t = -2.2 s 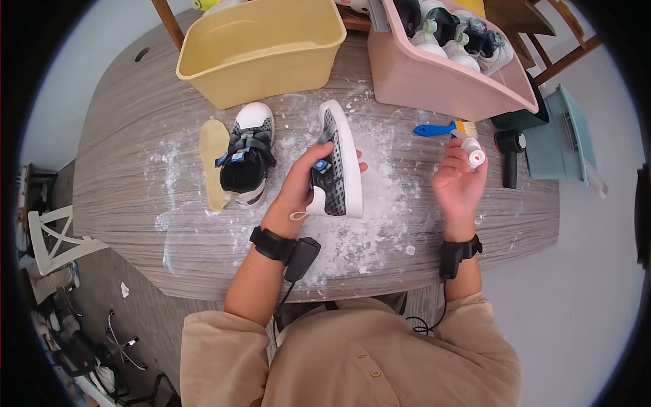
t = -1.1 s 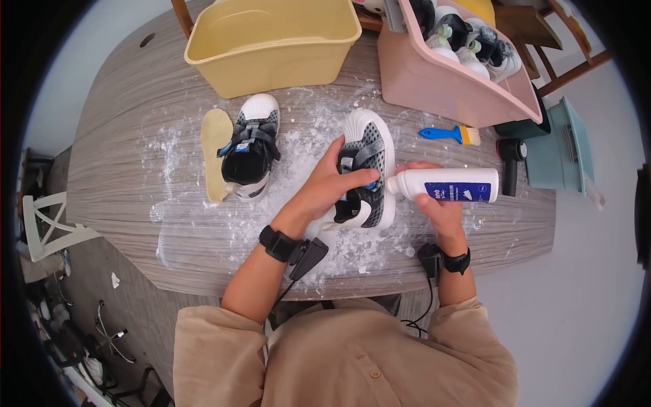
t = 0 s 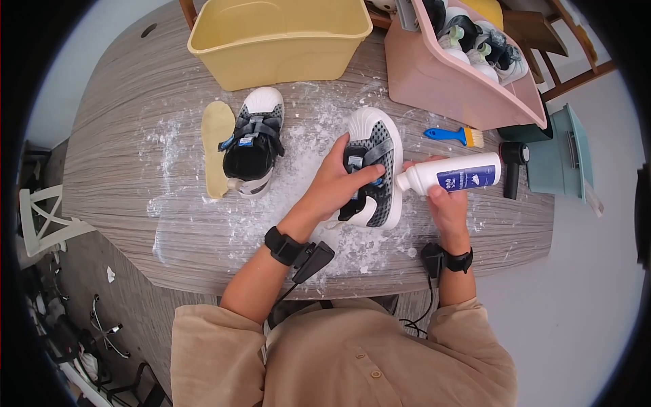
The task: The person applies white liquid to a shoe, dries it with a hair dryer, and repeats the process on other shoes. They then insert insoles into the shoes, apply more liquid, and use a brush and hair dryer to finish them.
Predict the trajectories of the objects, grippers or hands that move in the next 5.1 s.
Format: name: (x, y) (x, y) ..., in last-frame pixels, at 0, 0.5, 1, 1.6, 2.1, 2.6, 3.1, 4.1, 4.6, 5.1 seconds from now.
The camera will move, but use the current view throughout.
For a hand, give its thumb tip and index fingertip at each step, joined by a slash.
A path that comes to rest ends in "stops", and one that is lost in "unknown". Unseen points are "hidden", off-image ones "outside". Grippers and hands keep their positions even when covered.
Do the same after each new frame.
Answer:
gray and white patterned sneaker: (372, 169) (372, 169) (370, 169) (373, 171) (375, 175) (376, 179) (379, 184) (384, 200) (385, 211) (384, 206)
white bottle with blue label: (452, 175) (452, 178) (451, 188) (451, 189) (456, 187) (460, 183) (466, 181) (475, 164) (471, 160) (478, 164)
left hand: (380, 168)/(356, 135) (378, 168)/(354, 137) (379, 167)/(354, 136) (383, 171)/(359, 138) (386, 178)/(361, 142) (390, 185)/(368, 143) (391, 192)/(375, 146) (390, 218)/(387, 164) (390, 227)/(397, 174) (382, 223)/(388, 179)
right hand: (430, 188)/(424, 159) (426, 188)/(421, 161) (417, 197)/(420, 165) (416, 194)/(423, 161) (420, 190)/(430, 157) (426, 184)/(436, 154) (431, 181)/(441, 152) (456, 167)/(453, 149) (455, 163)/(450, 146) (463, 169)/(456, 151)

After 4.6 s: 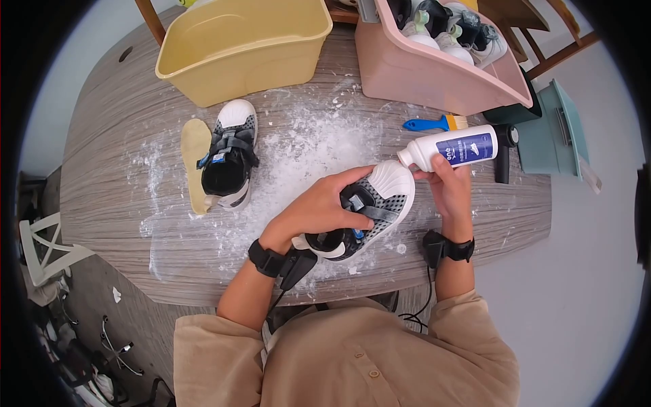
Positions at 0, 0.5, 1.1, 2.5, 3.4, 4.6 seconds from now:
gray and white patterned sneaker: (364, 211) (361, 206) (367, 192) (349, 189) stops
white bottle with blue label: (451, 149) (459, 152) (453, 144) (423, 150) (406, 166) (422, 147)
left hand: (370, 227)/(374, 171) (360, 224)/(363, 179) (348, 205)/(374, 168) (360, 178)/(357, 174) stops
right hand: (433, 154)/(428, 136) (441, 159)/(434, 141) (438, 151)/(424, 144) (409, 164)/(401, 161) (392, 188)/(388, 173) (407, 157)/(399, 157)

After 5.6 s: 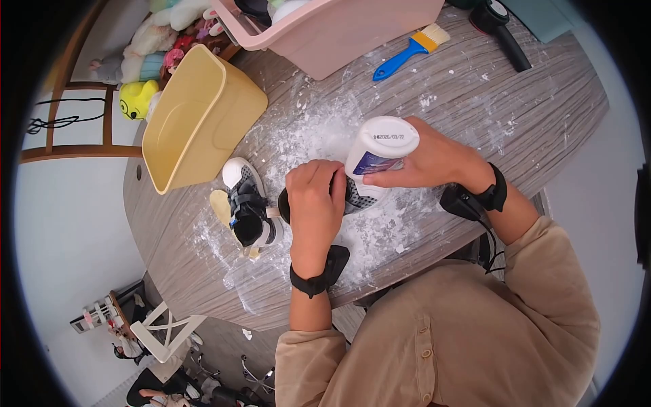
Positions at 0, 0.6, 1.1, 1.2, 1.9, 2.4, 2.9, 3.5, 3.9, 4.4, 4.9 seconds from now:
white bottle with blue label: (378, 150) (391, 116) (383, 156) (382, 156) (390, 141) (395, 124) (387, 156) (389, 153) (394, 137) (398, 152) (388, 171)
right hand: (375, 183)/(371, 153) (384, 155)/(385, 136) (374, 192)/(363, 157) (375, 190)/(362, 157) (384, 178)/(376, 144) (393, 162)/(390, 138) (377, 195)/(365, 160) (384, 191)/(376, 159) (391, 177)/(385, 145) (388, 190)/(377, 158) (380, 201)/(369, 173)

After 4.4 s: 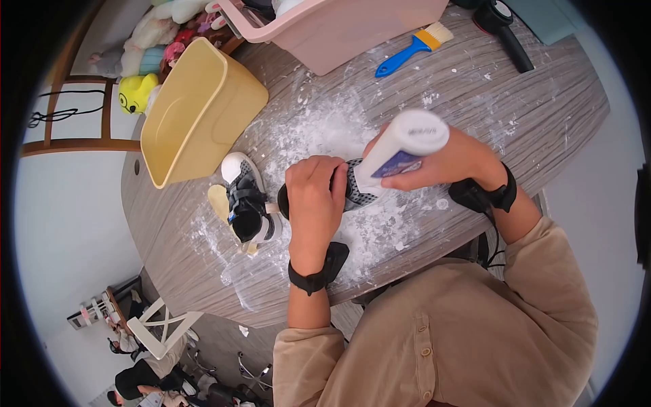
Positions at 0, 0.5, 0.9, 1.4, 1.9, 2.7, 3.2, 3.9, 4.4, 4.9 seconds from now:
white bottle with blue label: (401, 149) (390, 167) (396, 158) (406, 152) (403, 162) (404, 170) (412, 163) (407, 185) (416, 154) (440, 140)
right hand: (390, 186)/(379, 154) (382, 197)/(371, 168) (393, 193)/(380, 164) (407, 191)/(388, 156) (397, 194)/(374, 168) (402, 201)/(383, 173) (406, 198)/(386, 172) (404, 203)/(380, 178) (407, 192)/(383, 163) (429, 171)/(400, 128)

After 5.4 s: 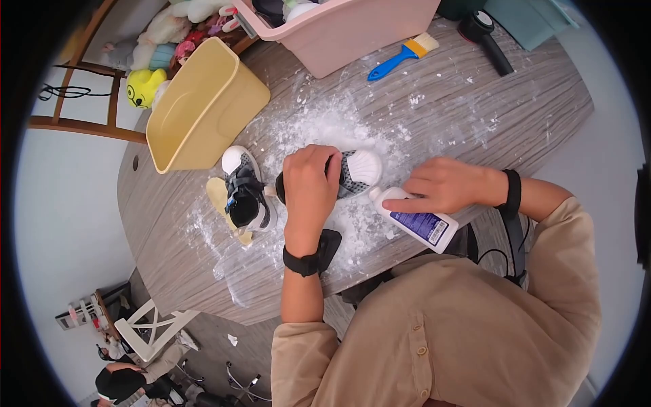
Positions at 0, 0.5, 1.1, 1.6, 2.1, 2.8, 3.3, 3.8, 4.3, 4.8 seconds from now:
gray and white patterned sneaker: (331, 177) (330, 176) (330, 174) (329, 174) (337, 175) (336, 179) (340, 182) stops
white bottle with blue label: (416, 219) (414, 216) (423, 201) (426, 181) (422, 117) (386, 53) (392, 99) (382, 97) (386, 95) (394, 112)
left hand: (338, 157)/(335, 156) (337, 157)/(334, 155) (337, 157)/(335, 156) (338, 156)/(334, 154) (359, 191)/(336, 148) (338, 161)/(330, 154) (352, 173)/(324, 152) (356, 178)/(332, 155) (357, 176)/(332, 154) (349, 169)/(328, 152)
right hand: (418, 199)/(390, 204) (418, 199)/(388, 201) (426, 187)/(397, 181) (430, 179)/(397, 163) (409, 138)/(392, 109) (375, 75)/(367, 78) (369, 133)/(365, 113) (360, 126)/(359, 112) (363, 127)/(363, 112) (371, 148)/(362, 119)

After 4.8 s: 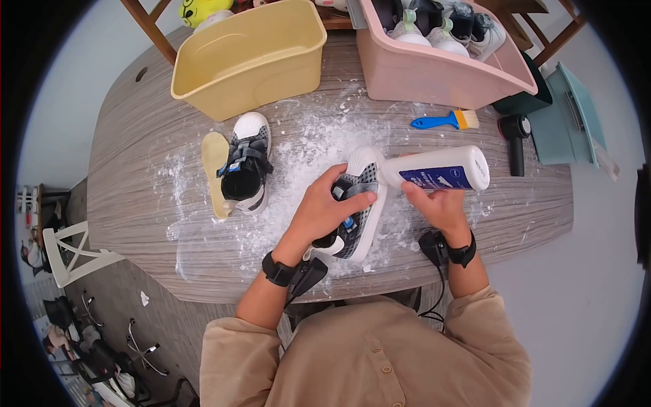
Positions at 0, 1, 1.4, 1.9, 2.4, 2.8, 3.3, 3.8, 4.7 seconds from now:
gray and white patterned sneaker: (355, 205) (346, 189) (340, 181) (331, 176) (325, 171) (319, 168) (353, 192) stops
white bottle with blue label: (437, 171) (419, 192) (414, 199) (409, 215) (408, 240) (430, 200) (449, 174) (446, 168) (434, 174)
left hand: (371, 198)/(349, 169) (350, 171)/(337, 161) (337, 162)/(327, 155) (324, 155)/(320, 150) (309, 148)/(318, 151) (295, 144)/(318, 144) (362, 186)/(344, 156) (365, 194)/(347, 160) (359, 184)/(344, 162)
right hand: (401, 189)/(407, 162) (387, 202)/(387, 169) (383, 218)/(379, 186) (378, 232)/(374, 202) (380, 245)/(375, 214) (394, 219)/(393, 185) (409, 183)/(421, 150) (410, 177)/(419, 150) (398, 184)/(407, 155)

